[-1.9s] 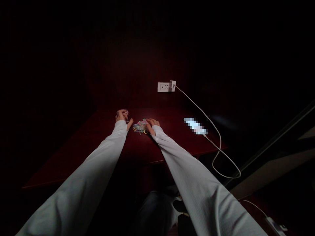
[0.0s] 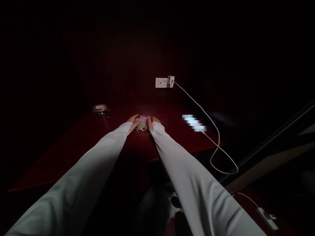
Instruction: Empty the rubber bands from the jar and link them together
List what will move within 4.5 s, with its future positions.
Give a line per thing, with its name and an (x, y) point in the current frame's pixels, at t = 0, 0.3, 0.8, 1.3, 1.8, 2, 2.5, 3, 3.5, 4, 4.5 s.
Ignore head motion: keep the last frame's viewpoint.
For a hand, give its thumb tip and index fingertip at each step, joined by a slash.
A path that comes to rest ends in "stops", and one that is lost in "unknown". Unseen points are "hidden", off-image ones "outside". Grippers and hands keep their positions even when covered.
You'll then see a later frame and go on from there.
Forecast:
pile of colorful rubber bands: (142, 124) (142, 124) (141, 123) (139, 124) (129, 129) (120, 130) stops
left hand: (139, 120)/(138, 115) (140, 119)/(139, 114) (141, 114)/(141, 113) unknown
right hand: (148, 118)/(149, 117) (147, 118)/(149, 116) (145, 115)/(147, 115) (142, 114)/(144, 117) (132, 114)/(132, 117) (123, 118)/(123, 119) (148, 109)/(144, 111) (125, 114)/(126, 117) (139, 106)/(133, 111) (148, 111)/(138, 108) (133, 117)/(129, 117)

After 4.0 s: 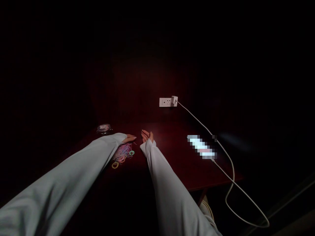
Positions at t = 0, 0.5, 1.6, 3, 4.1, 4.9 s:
left hand: (137, 135)/(136, 138) (132, 142)/(129, 145) (122, 154)/(126, 144) (116, 138)/(119, 135) (121, 151)/(121, 139) (119, 145)/(121, 135)
right hand: (150, 130)/(141, 126) (134, 136)/(131, 136) unknown

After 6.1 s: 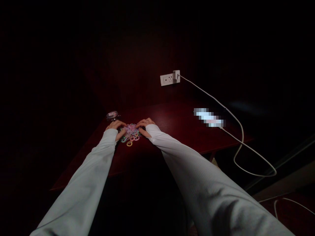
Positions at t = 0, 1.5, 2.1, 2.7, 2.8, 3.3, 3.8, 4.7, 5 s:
left hand: (124, 129)/(126, 127) (136, 140)/(137, 124) (128, 126)/(129, 118) (122, 123)/(125, 124) (125, 125)/(127, 126) (117, 124)/(119, 125) (127, 133)/(128, 126) (125, 127)/(126, 119) (128, 130)/(129, 121)
right hand: (137, 130)/(133, 129) (142, 123)/(138, 122) (130, 123)/(133, 122) (140, 124)/(137, 123) (141, 124)/(138, 124) (138, 130)/(136, 130) (136, 133)/(133, 133) (137, 130)/(134, 131) (139, 127)/(136, 129)

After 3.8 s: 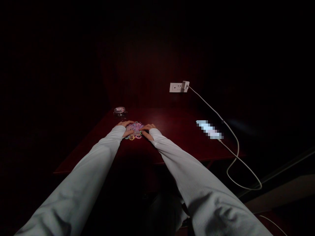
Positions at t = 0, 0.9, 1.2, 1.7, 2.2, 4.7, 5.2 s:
left hand: (131, 131)/(134, 123) (132, 124)/(134, 117) (134, 127)/(136, 119) (133, 129)/(135, 123) (132, 125)/(134, 119) (129, 119)/(130, 120) (124, 116)/(127, 120)
right hand: (140, 132)/(138, 131) (142, 129)/(139, 129) (145, 126)/(142, 128) (144, 128)/(142, 129) (144, 128)/(141, 127) (139, 133)/(136, 126) (135, 140)/(130, 132)

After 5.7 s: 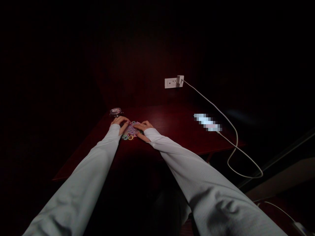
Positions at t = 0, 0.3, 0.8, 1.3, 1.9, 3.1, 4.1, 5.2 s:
left hand: (127, 121)/(129, 123) (131, 125)/(132, 124) (132, 129)/(133, 126) (132, 129)/(133, 127) (132, 128)/(132, 127) (132, 125)/(133, 126) (135, 127)/(136, 129) (135, 126)/(135, 128)
right hand: (135, 133)/(131, 125) (137, 131)/(134, 124) (136, 134)/(131, 125) (134, 135)/(131, 127) (136, 130)/(132, 123) (137, 129)/(134, 121) (139, 128)/(138, 126) (142, 118)/(140, 126)

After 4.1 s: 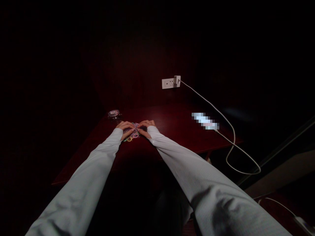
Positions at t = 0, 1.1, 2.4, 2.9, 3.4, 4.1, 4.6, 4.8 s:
left hand: (134, 128)/(135, 130) (133, 128)/(134, 129) (130, 125)/(130, 126) (127, 122)/(127, 123) (127, 122)/(127, 123) (127, 122)/(127, 123) (125, 120)/(127, 122) (128, 123)/(128, 124)
right hand: (137, 130)/(136, 128) (140, 119)/(138, 127) (136, 134)/(129, 122) (137, 136)/(128, 125) (137, 136)/(128, 125) (137, 136)/(130, 126) stops

